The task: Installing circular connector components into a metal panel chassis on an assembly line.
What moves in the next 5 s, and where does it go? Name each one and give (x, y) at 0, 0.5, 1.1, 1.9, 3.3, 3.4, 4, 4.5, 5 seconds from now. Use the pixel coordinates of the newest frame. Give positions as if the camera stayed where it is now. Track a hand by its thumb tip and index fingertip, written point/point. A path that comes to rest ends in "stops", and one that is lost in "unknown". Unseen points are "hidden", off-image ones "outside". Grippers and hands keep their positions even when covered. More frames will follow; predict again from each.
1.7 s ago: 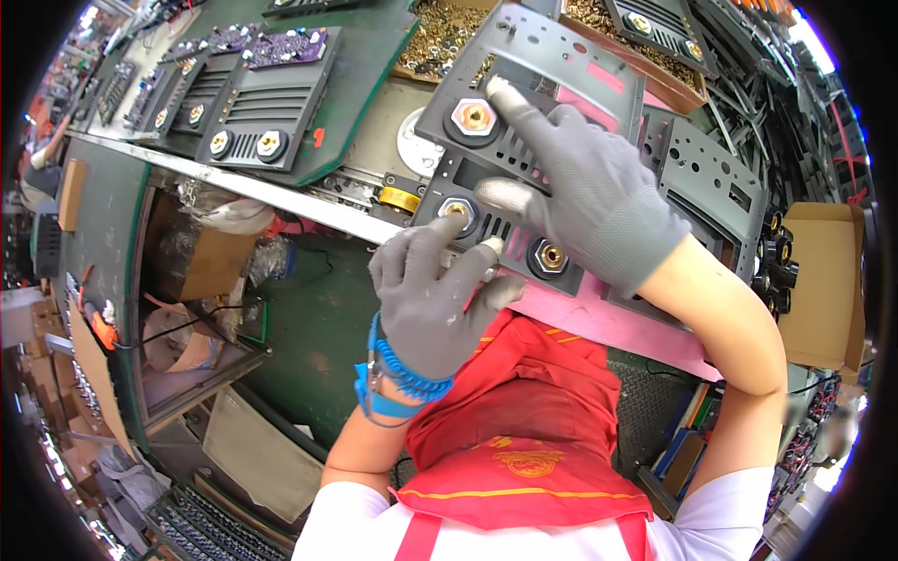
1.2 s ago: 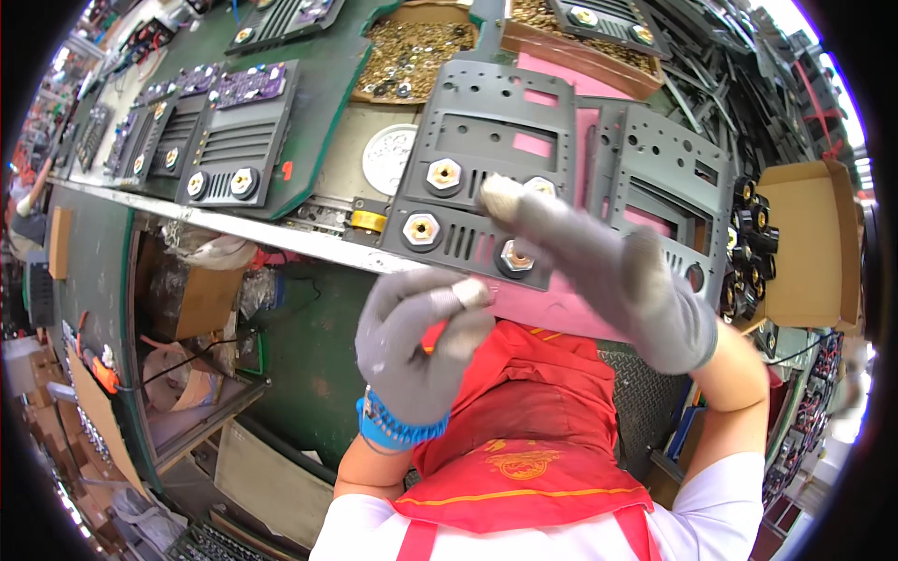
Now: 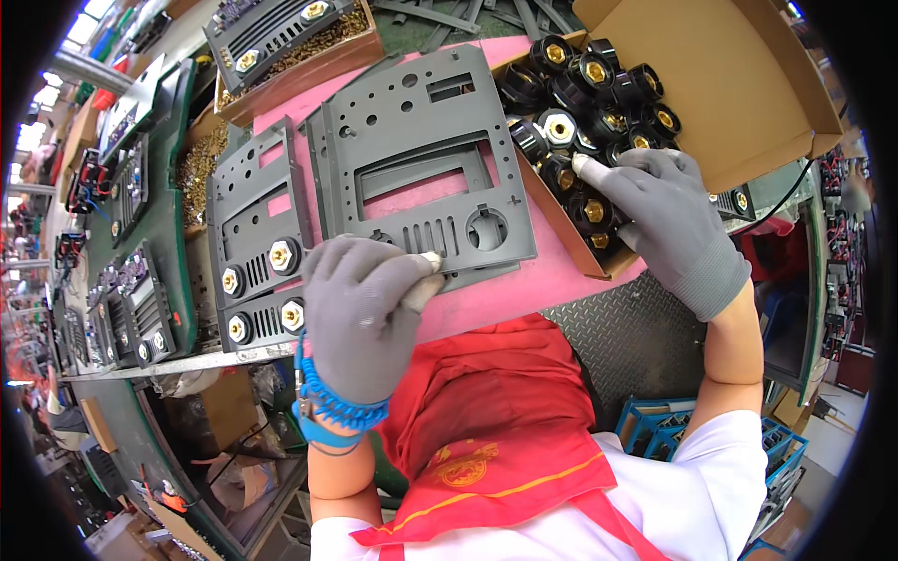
grey perforated metal panel: (421, 165) (407, 199) (401, 213) (401, 213) (421, 272) (429, 262) (405, 238) (396, 234) (402, 228)
black and brass connector socket: (596, 210) (595, 236) (461, 376) hidden (442, 359) (446, 356) (404, 332) (397, 331) (403, 322)
black ring with silver hex nut: hidden hidden hidden hidden (436, 306) (432, 302) (371, 340) (374, 336) (374, 330)
left hand: (436, 283)/(426, 265) (426, 330)/(405, 305) (466, 418)/(433, 382) (427, 389)/(443, 377) (386, 368)/(458, 338) (390, 362)/(453, 328) (348, 349)/(414, 294) (343, 349)/(412, 288) (349, 345)/(414, 292)
right hand: (630, 212)/(588, 162) (660, 194)/(542, 178) (464, 412)/(444, 362) (426, 449)/(397, 451) (470, 327)/(458, 302) (466, 322)/(453, 297) (431, 372)/(400, 331) (431, 352)/(403, 330) (421, 352)/(397, 320)

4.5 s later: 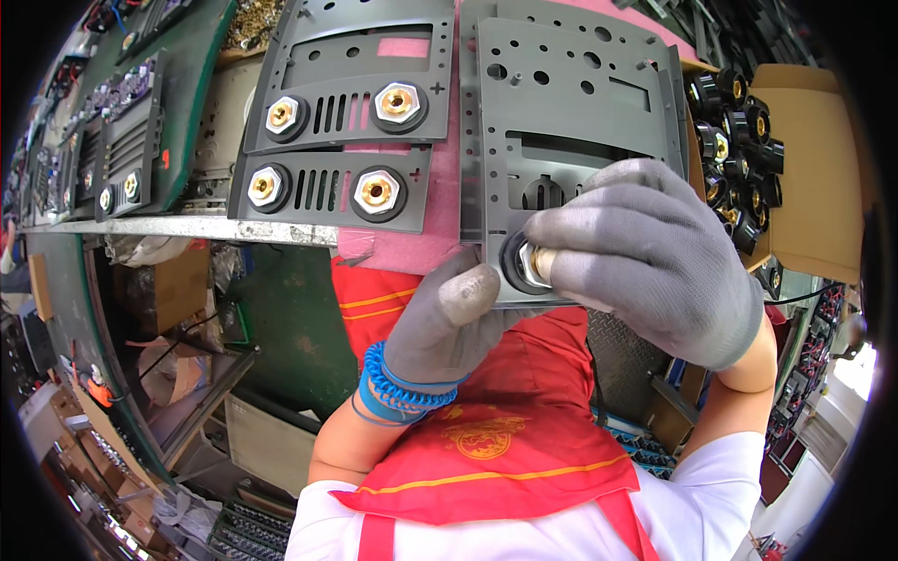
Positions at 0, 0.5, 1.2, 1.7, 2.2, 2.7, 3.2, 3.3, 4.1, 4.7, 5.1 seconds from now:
grey perforated metal panel: (578, 151) (579, 149) (581, 143) (578, 142) (580, 145) (579, 145) (581, 142) (578, 141) (626, 137) stops
black and brass connector socket: (536, 264) (535, 254) (537, 248) (537, 251) (537, 254) (545, 243) (539, 235) stops
black ring with silver hex nut: (525, 262) (528, 254) (536, 245) (526, 247) (533, 254) (542, 243) (539, 235) stops
black and brass connector socket: hidden hidden hidden hidden hidden hidden (784, 161) (784, 161) (658, 315) (675, 416) (633, 380)
left hand: (480, 266)/(544, 219) (470, 261)/(537, 223) (461, 259)/(524, 211) (464, 255)/(521, 209) (477, 246)/(531, 214) (475, 241)/(538, 209) (443, 290)/(504, 252) (443, 291)/(494, 249) (595, 348)/(614, 309) (518, 336)/(568, 319) (485, 371)/(554, 292)
right hand: (573, 305)/(565, 268) (563, 301)/(560, 253) (556, 281)/(544, 259) (524, 289)/(526, 249) (540, 278)/(538, 225) (596, 317)/(606, 276) (782, 159)/(791, 110) (759, 154)/(765, 101) (620, 373)/(669, 246) (596, 516)/(550, 529) (579, 405)/(611, 372)

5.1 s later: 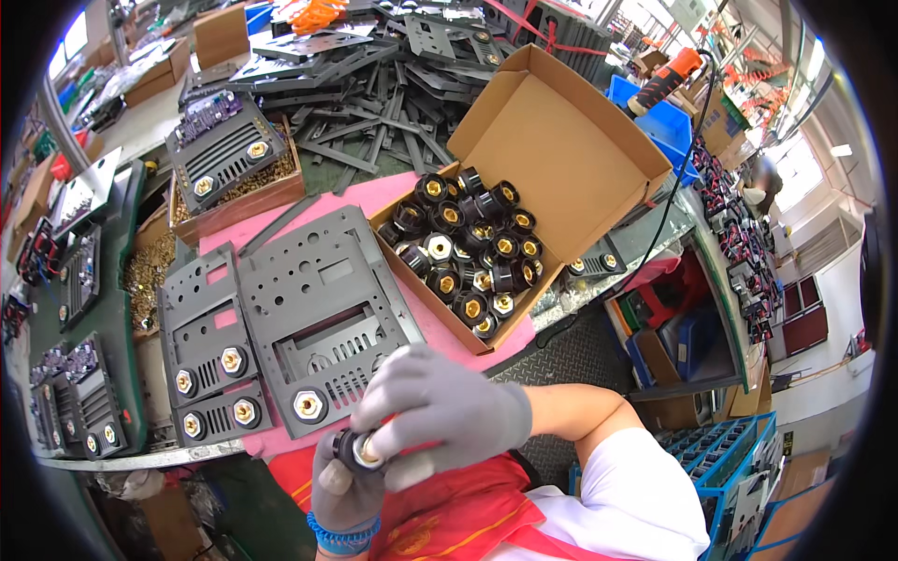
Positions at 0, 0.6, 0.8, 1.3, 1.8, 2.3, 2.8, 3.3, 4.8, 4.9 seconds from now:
grey perforated metal panel: (323, 323) (323, 323) (327, 346) (332, 359) (318, 367) (314, 355) (322, 349) (326, 346) (343, 323) (339, 325)
black and brass connector socket: (309, 405) (309, 405) (309, 436) (299, 429) (291, 424) (285, 415) (289, 411) (291, 407) (306, 396) (302, 397)
black ring with silver hex nut: (309, 405) (309, 405) (309, 436) (299, 429) (291, 424) (285, 415) (289, 411) (291, 407) (306, 396) (302, 397)
black and brass connector socket: (356, 449) (388, 434) (392, 429) (402, 419) (393, 413) (392, 403) (397, 404) (397, 403) (406, 393) (406, 393)
black ring with silver hex nut: (365, 450) (368, 396) (354, 436) (351, 350) (384, 414) (387, 404) (389, 405) (387, 404) stops
left hand: (333, 483)/(355, 424) (358, 452)/(383, 422) (352, 427)/(374, 405) (368, 433)/(392, 396) (363, 453)/(378, 404) (368, 433)/(376, 379) (369, 431)/(380, 378) (368, 426)/(381, 377) (385, 414)/(409, 375) (379, 417)/(405, 372)
right hand: (394, 479)/(376, 451) (385, 416)/(372, 401) (381, 451)/(365, 432) (371, 370)/(364, 352) (414, 424)/(389, 411) (421, 413)/(393, 398) (416, 417)/(404, 397) (415, 420)/(396, 398) (400, 413)/(396, 388) (402, 413)/(405, 382)

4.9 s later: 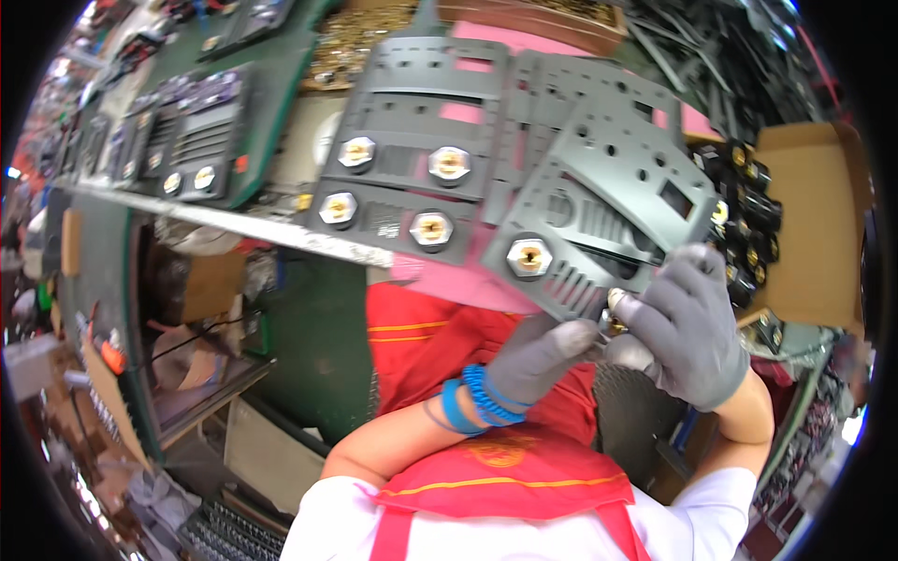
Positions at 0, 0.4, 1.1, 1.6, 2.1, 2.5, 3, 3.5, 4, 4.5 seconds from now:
grey perforated metal panel: (606, 210) (616, 224) (676, 172) (622, 122) (439, 143) (418, 141) stops
grey perforated metal panel: (589, 87) (589, 87) (589, 87) (589, 87) (589, 87) (589, 87) (609, 162) (607, 199) stops
black and brass connector socket: (529, 257) (535, 258) (663, 203) (552, 152) (345, 192) (337, 191) stops
black ring with silver hex nut: (529, 257) (535, 258) (663, 203) (549, 152) (345, 192) (337, 191) stops
black and brass connector socket: (615, 323) (614, 326) (693, 304) (634, 253) (519, 231) (433, 219) stops
black ring with silver hex nut: (612, 320) (614, 326) (693, 304) (631, 253) (518, 231) (433, 219) stops
black and brass connector socket: hidden hidden hidden hidden hidden hidden (738, 202) (652, 307) (567, 351) (586, 357)
left hand: (588, 331)/(618, 299) (588, 329)/(617, 300) (493, 245)/(493, 204) (390, 196)/(404, 184) (319, 153)/(337, 128) (290, 167)/(285, 129) (588, 260)/(605, 240) (623, 356)/(647, 310) (539, 379)/(547, 348) (551, 367)/(574, 346)
right hand: (619, 346)/(641, 318) (651, 362)/(668, 347) (642, 309)/(689, 186) (600, 258)/(585, 137) (405, 256)/(381, 181) (708, 234)/(701, 184) (734, 223)/(748, 181) (651, 339)/(675, 254) (573, 387)/(593, 335) (559, 467)/(532, 456)

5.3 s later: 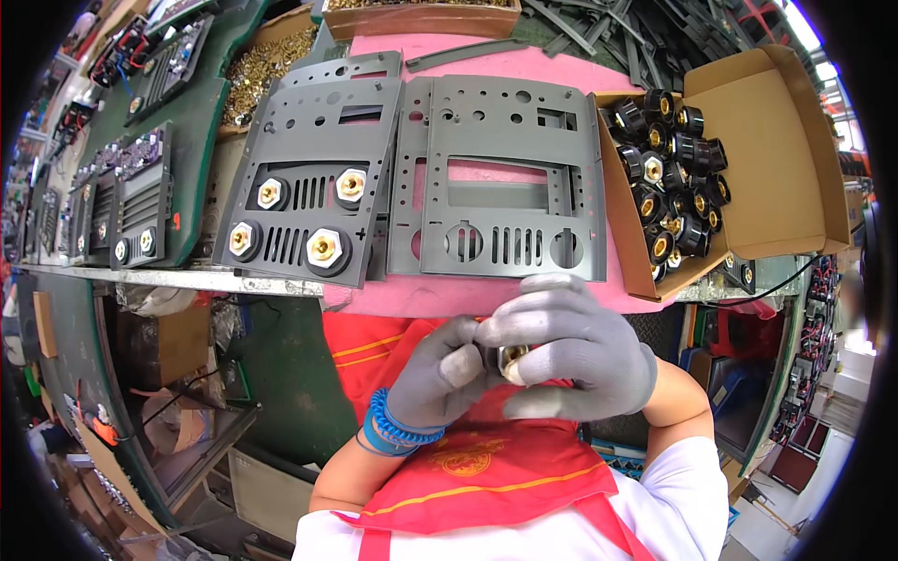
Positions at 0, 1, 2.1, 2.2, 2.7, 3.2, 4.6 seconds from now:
grey perforated metal panel: (508, 180) (500, 177) (516, 233) (515, 226) (509, 209) (526, 211) (524, 208)
black and brass connector socket: (502, 359) (474, 320) (496, 321) (486, 315) (484, 301) (502, 288) (490, 281)
black ring with silver hex nut: (512, 360) (513, 189) (499, 265) (499, 267) (475, 302) (487, 298) (490, 281)
left hand: (462, 354)/(512, 332) (437, 332)/(480, 322) (418, 313)/(494, 296) (421, 313)/(493, 287) (432, 306)/(500, 276) (457, 290)/(508, 270) (457, 273)/(500, 265)
right hand: (511, 395)/(508, 371) (513, 216)/(528, 192) (516, 286)/(522, 255) (518, 297)/(522, 261) (521, 332)/(495, 297) (524, 320)/(506, 295) (540, 302)/(569, 286)

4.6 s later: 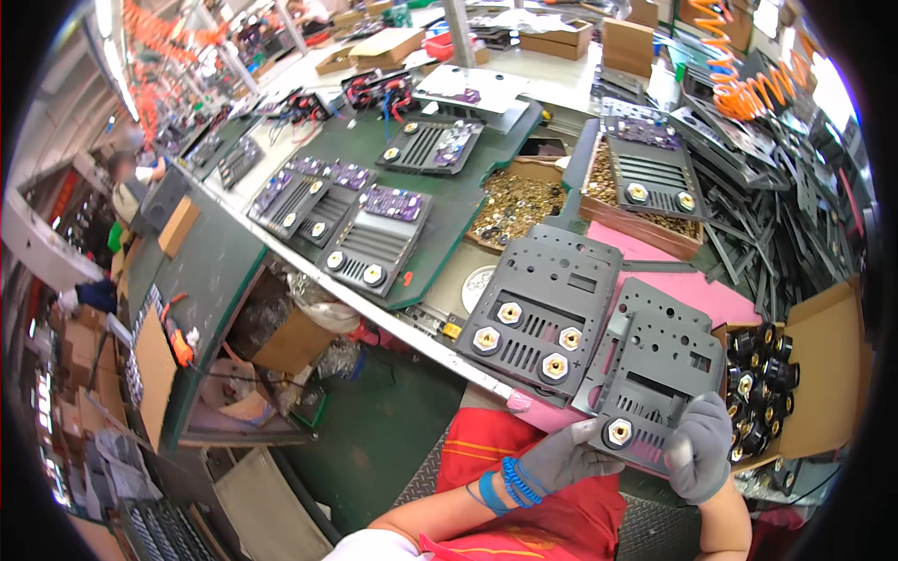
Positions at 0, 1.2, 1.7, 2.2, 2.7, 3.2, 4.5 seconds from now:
black and brass connector socket: hidden hidden (741, 449) (639, 463) (640, 444) (645, 439) (631, 469)
black ring with silver hex nut: hidden hidden hidden hidden hidden (655, 441) (642, 471)
left hand: (596, 420)/(624, 425) (543, 425)/(585, 435) (538, 436)/(574, 445) (604, 511)/(633, 480) (628, 473)/(637, 418) (625, 459)/(635, 440) (599, 455)/(620, 454)
right hand: (649, 449)/(667, 446) (750, 443)/(768, 420) (736, 461)/(757, 428) (640, 477)/(665, 439) (668, 449)/(650, 406) (652, 460)/(673, 426) (617, 506)/(651, 476)

